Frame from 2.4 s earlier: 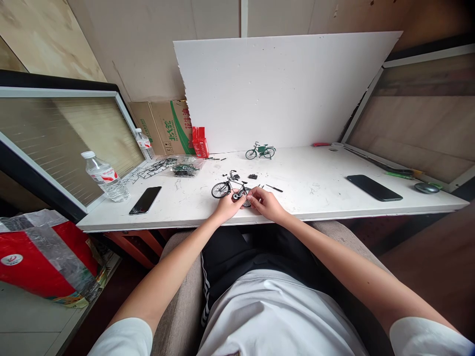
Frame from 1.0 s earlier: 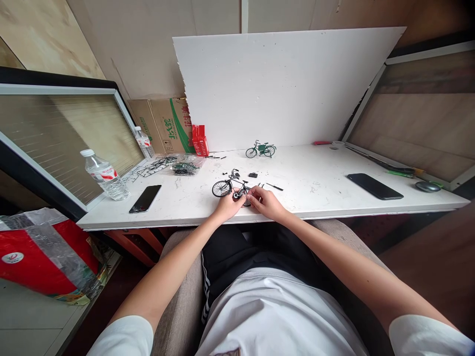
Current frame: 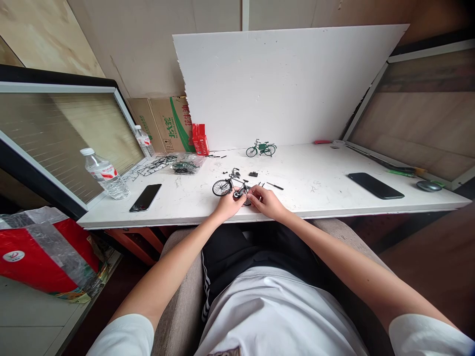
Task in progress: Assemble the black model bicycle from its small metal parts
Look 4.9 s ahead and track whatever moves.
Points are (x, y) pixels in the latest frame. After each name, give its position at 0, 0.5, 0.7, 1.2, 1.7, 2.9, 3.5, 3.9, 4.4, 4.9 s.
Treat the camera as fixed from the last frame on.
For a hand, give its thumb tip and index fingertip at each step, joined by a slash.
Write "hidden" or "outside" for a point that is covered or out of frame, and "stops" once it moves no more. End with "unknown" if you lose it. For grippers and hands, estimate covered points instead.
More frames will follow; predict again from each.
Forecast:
black model bicycle: (234, 187) (234, 186) (234, 186) (233, 187) (233, 187) (224, 183) stops
left hand: (247, 195)/(243, 190) (247, 195)/(244, 190) (246, 195)/(244, 191) (247, 195)/(244, 190) (247, 196)/(244, 191) (236, 183)/(233, 184) (230, 181)/(228, 184) stops
right hand: (248, 195)/(250, 198) (248, 195)/(250, 198) (248, 195)/(249, 198) (248, 195)/(249, 198) (248, 195)/(249, 197) (262, 179)/(257, 188) (247, 198)/(245, 195) (246, 200)/(242, 194) (243, 210)/(238, 208) (241, 216)/(236, 216)

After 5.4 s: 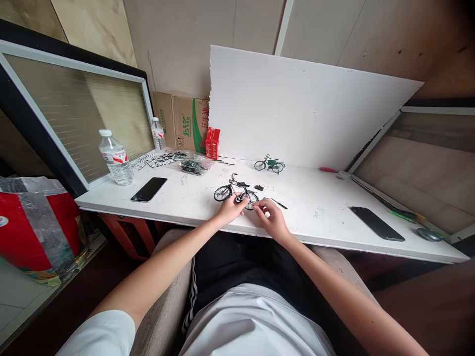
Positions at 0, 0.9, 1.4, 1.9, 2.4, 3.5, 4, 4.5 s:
left hand: (249, 198)/(243, 194) (252, 203)/(247, 197) (251, 204)/(247, 198) (251, 206)/(247, 200) (252, 205)/(246, 200) (252, 207)/(248, 202) stops

